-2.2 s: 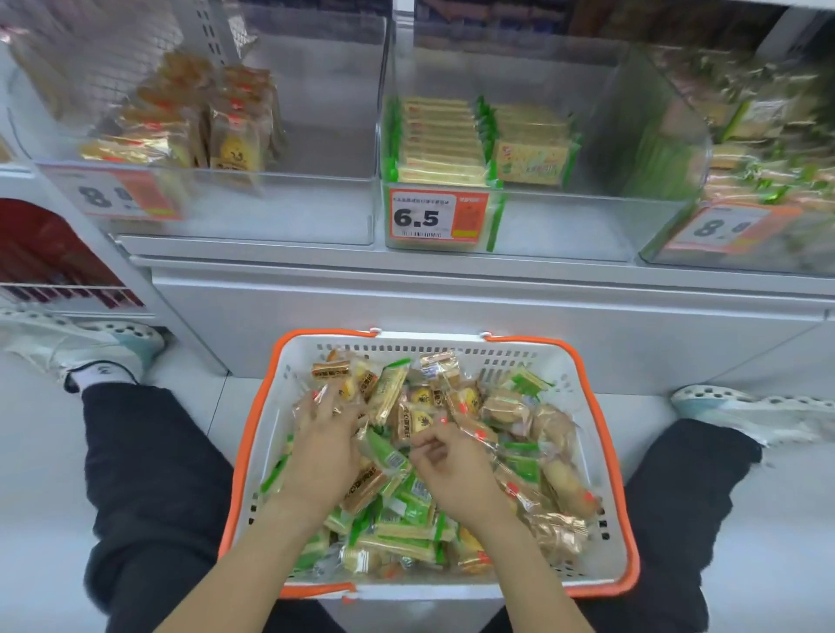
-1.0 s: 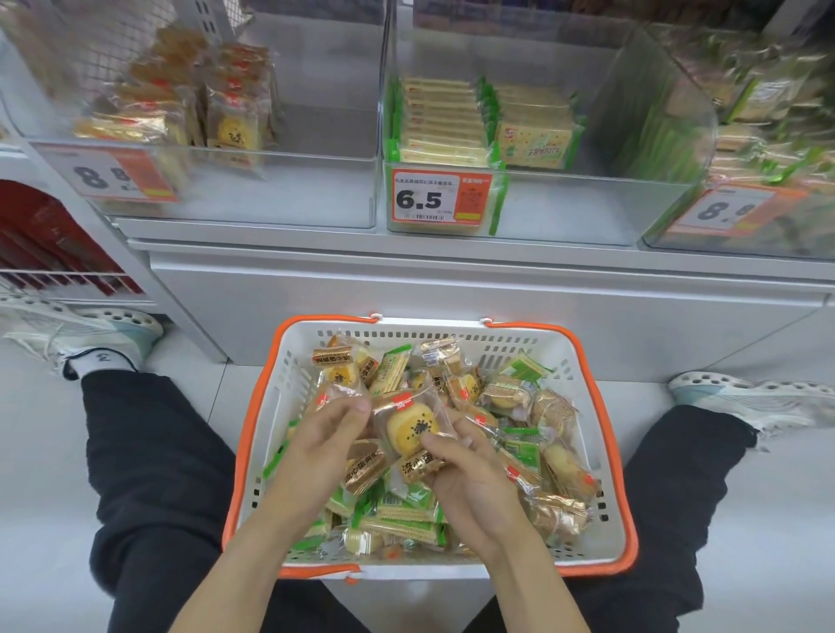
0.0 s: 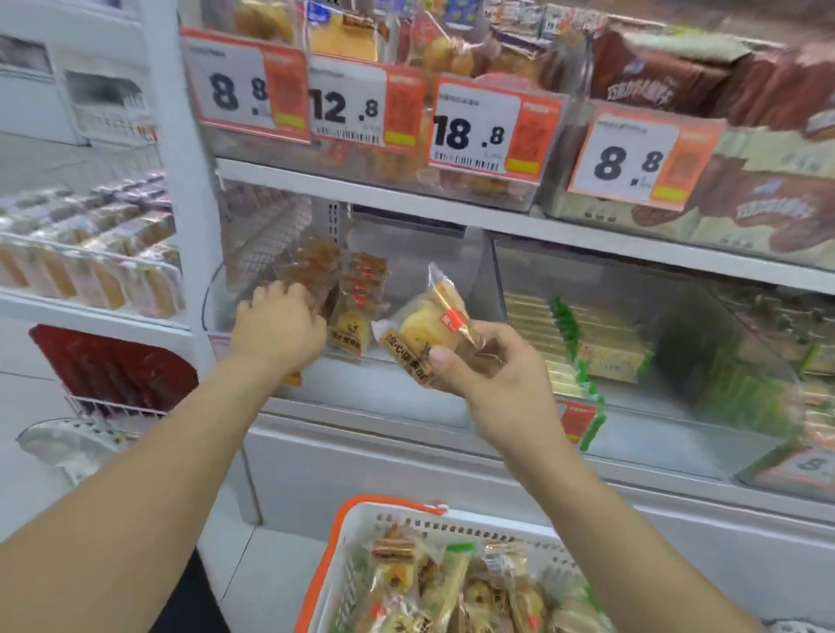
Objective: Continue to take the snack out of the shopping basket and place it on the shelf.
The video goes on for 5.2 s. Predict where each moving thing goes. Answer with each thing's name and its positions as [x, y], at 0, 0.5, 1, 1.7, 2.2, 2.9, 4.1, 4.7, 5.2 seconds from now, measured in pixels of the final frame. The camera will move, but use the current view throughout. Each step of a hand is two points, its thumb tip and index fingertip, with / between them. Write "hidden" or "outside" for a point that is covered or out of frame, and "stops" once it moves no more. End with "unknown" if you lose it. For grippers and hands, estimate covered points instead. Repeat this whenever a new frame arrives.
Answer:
yellow pastry in clear and gold wrapper: [428, 333] [352, 330] [352, 321] [342, 334] stops
green-edged cracker packet: hidden hidden hidden outside outside outside outside [635, 359] [608, 368]
left hand: [310, 314]/[304, 306] [312, 318]/[299, 303] [316, 314]/[300, 304] [371, 559]/[374, 536] outside outside [628, 540]/[627, 526] [569, 352]/[542, 350] [567, 347]/[544, 351]
right hand: [429, 353]/[447, 337] [351, 340]/[367, 335] [338, 346]/[358, 330] [452, 555]/[451, 559] outside outside [704, 622]/[672, 602] [654, 369]/[645, 334] [602, 371]/[629, 326]

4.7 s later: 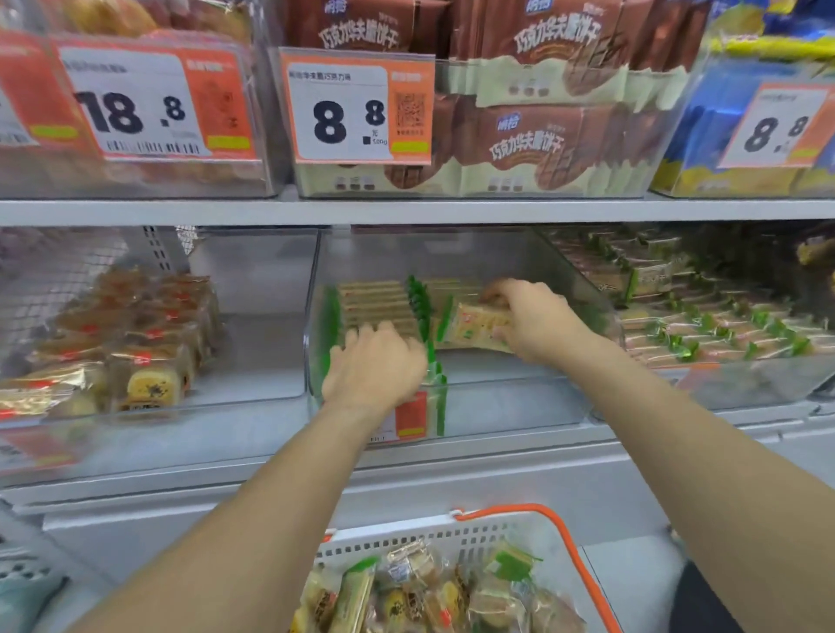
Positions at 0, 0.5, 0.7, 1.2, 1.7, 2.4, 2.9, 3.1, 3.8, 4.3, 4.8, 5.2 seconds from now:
green-edged cracker packet: [352, 596] [352, 596] [352, 596] [352, 596] [352, 596] [358, 621] outside outside outside [498, 594] [509, 347] [480, 351]
left hand: [404, 337]/[387, 339] [402, 332]/[389, 340] [399, 327]/[386, 338] [406, 355]/[407, 365] outside outside outside outside outside [476, 509]/[472, 527] [430, 334]/[415, 328] [412, 357]/[400, 341]
right hand: [498, 332]/[486, 298] [461, 343]/[483, 290] [462, 339]/[492, 287] [470, 471]/[464, 464] outside outside/[348, 623] outside outside outside [556, 587]/[568, 571] [545, 360]/[536, 334] [507, 333]/[479, 324]

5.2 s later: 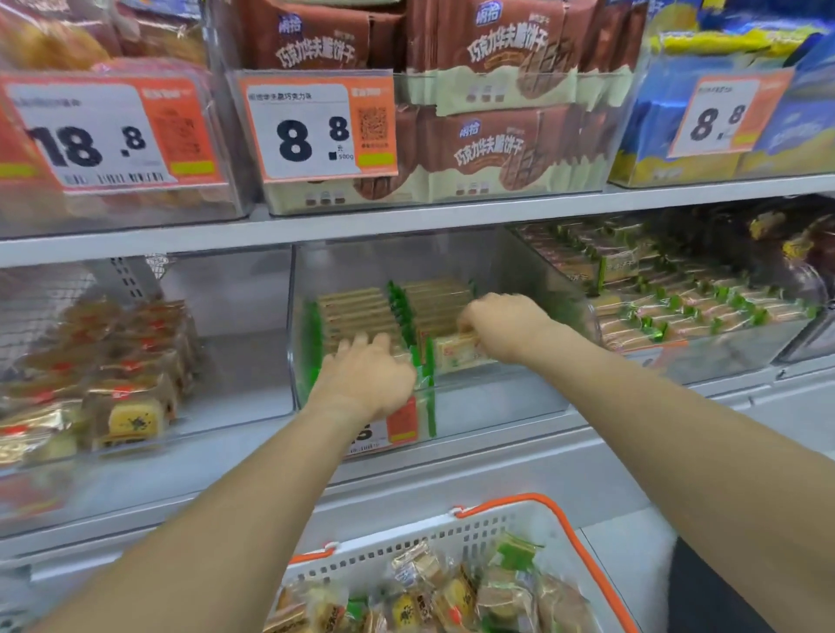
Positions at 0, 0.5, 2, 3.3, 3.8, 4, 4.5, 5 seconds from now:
yellow pastry in clear and gold wrapper: hidden hidden outside [254, 555] [126, 378] [125, 399] [128, 418] [113, 444]
left hand: [397, 363]/[384, 348] [397, 369]/[386, 346] outside [161, 612]/[201, 586] [1, 386]/[31, 411] [7, 376]/[30, 411] [17, 392]/[48, 410] [41, 452]/[34, 441]
right hand: [488, 330]/[460, 323] [453, 351]/[462, 312] outside [261, 566]/[286, 494] [130, 391]/[158, 366] [127, 423]/[150, 390] [125, 446]/[164, 427] [104, 423]/[118, 419]

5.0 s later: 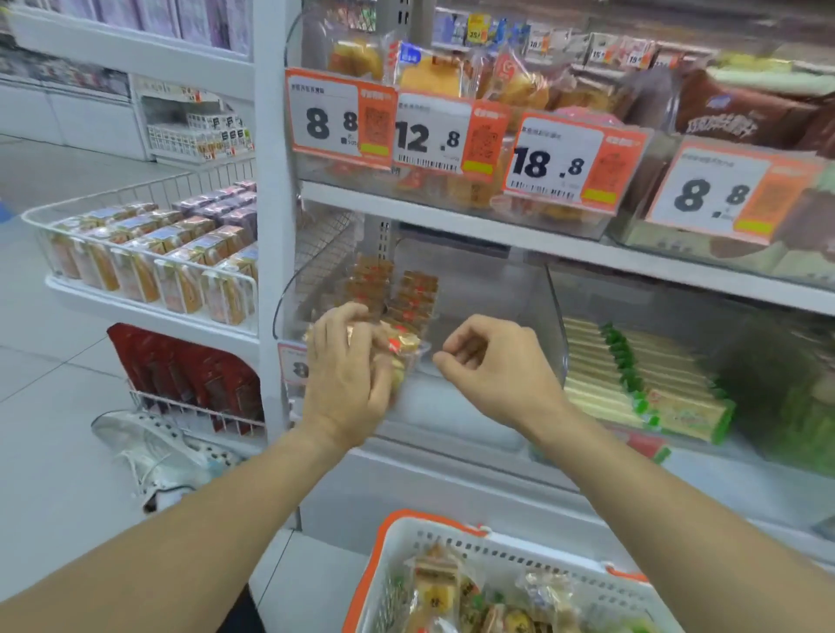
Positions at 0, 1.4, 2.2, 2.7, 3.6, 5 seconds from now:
green-edged cracker packet: hidden outside outside outside [686, 423] [691, 430]
left hand: [380, 357]/[377, 348] outside outside outside/[650, 624] [642, 400]/[608, 387] outside
right hand: [438, 356]/[448, 358] outside outside outside [695, 419]/[694, 413] outside

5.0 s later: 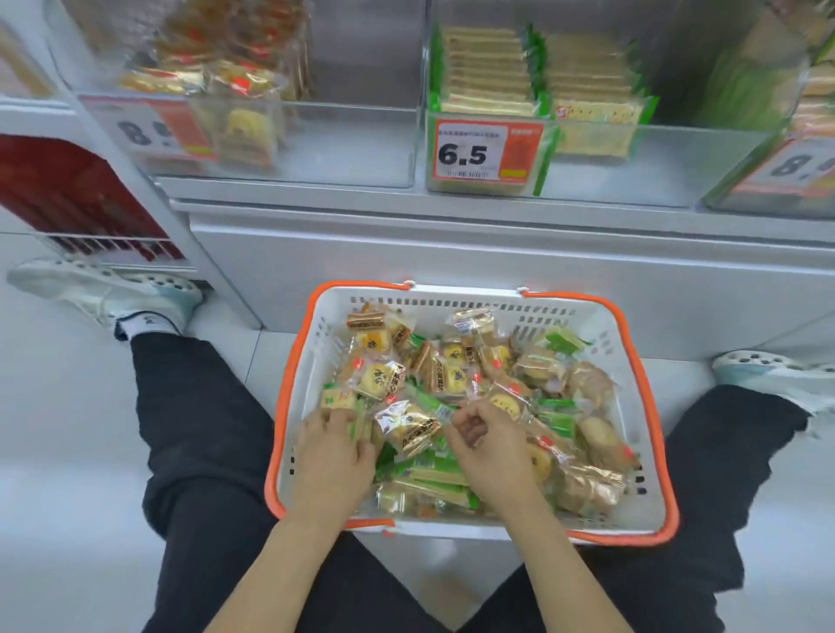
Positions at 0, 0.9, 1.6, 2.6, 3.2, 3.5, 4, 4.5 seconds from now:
green-edged cracker packet: hidden [446, 453] [456, 418] [502, 378] [682, 56] [594, 125] [588, 132] [598, 136]
left hand: [360, 439]/[352, 416] [417, 439]/[412, 417] [437, 458]/[427, 430] [470, 297]/[482, 302] [525, 93]/[512, 94] [517, 91]/[513, 86] [514, 94]/[509, 93] [532, 153]/[553, 170]
right hand: [447, 429]/[453, 430] [475, 431]/[475, 469] [456, 450]/[451, 429] [512, 385]/[518, 366] [710, 63]/[716, 33] [612, 126]/[608, 105] [585, 146]/[604, 113] [649, 139]/[670, 171]

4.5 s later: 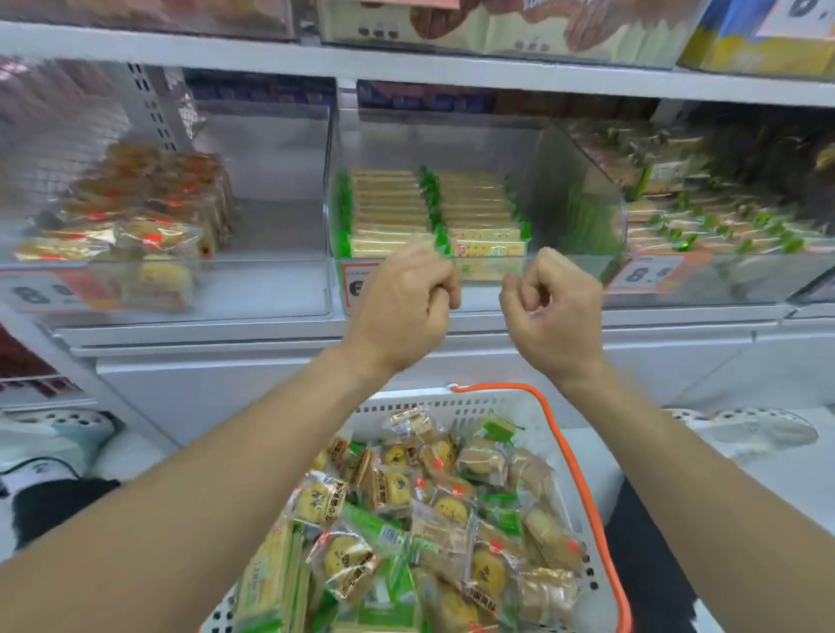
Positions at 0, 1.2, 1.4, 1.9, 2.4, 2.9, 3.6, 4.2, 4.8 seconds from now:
yellow pastry in clear and gold wrapper: [440, 542] [431, 594] [427, 595] [426, 583] [290, 370] [155, 230] [155, 267] [157, 278] [157, 278]
left hand: [427, 292]/[446, 305] [404, 549]/[429, 571] [425, 618]/[412, 582] [419, 630]/[412, 567] [251, 384]/[256, 358] [72, 243]/[88, 253] [73, 239]/[81, 247] [294, 495]/[299, 478] [316, 604]/[320, 593]
right hand: [520, 275]/[539, 304] [449, 621]/[456, 597] [467, 580]/[456, 578] [465, 544]/[469, 525] [291, 396]/[317, 348] [153, 237]/[179, 220] [126, 266]/[179, 268] [347, 466]/[341, 467] outside/[392, 614]

